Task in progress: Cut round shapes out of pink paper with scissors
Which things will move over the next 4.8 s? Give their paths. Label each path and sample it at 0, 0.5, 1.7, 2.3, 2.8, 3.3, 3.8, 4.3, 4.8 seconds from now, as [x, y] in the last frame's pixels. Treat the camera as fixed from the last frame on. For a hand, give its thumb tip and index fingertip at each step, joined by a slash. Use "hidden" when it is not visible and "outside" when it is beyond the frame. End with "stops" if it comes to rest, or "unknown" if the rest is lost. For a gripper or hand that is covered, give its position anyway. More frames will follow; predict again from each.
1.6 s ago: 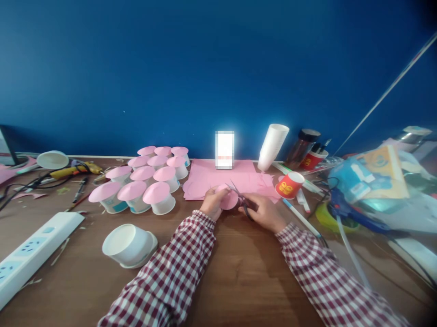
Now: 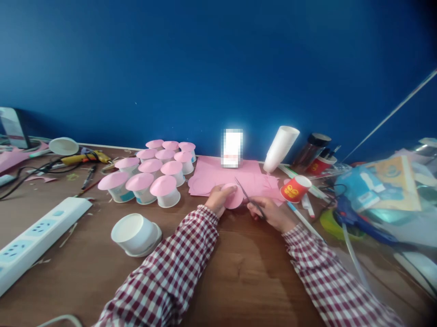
scissors: [249, 200] [251, 199] [251, 201] [251, 201] [251, 201] [254, 199] [256, 196] [259, 196] [269, 184]
pink paper circle: [233, 196] [234, 197] [234, 199] [234, 198] [234, 198] [234, 197] [240, 199] [201, 188] hidden
left hand: [239, 185]/[237, 188] [241, 187]/[238, 189] [242, 191]/[240, 193] [242, 191]/[240, 193] [241, 191]/[240, 193] [241, 189]/[239, 189] [241, 194]/[242, 184] [206, 181]/[202, 167] [216, 185]/[221, 180]
right hand: [247, 204]/[244, 206] [250, 205]/[246, 206] [251, 206]/[247, 208] [251, 206]/[247, 209] [250, 206]/[250, 212] [252, 204]/[249, 205] [253, 200]/[254, 205] [254, 198]/[250, 198] [271, 193]/[269, 186]

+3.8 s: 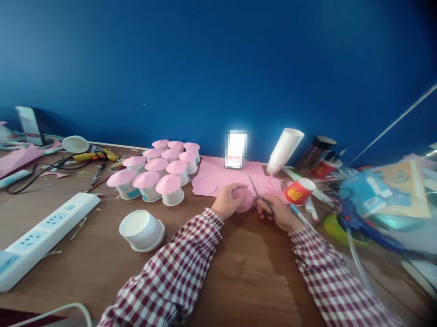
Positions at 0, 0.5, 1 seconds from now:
scissors: [259, 197] [262, 197] [272, 186]
pink paper circle: [243, 200] [204, 188] hidden
left hand: [244, 195]/[245, 185] [210, 181]/[206, 167] [219, 185]/[224, 181]
right hand: [256, 201]/[257, 206] [257, 199]/[253, 199] [274, 195]/[272, 188]

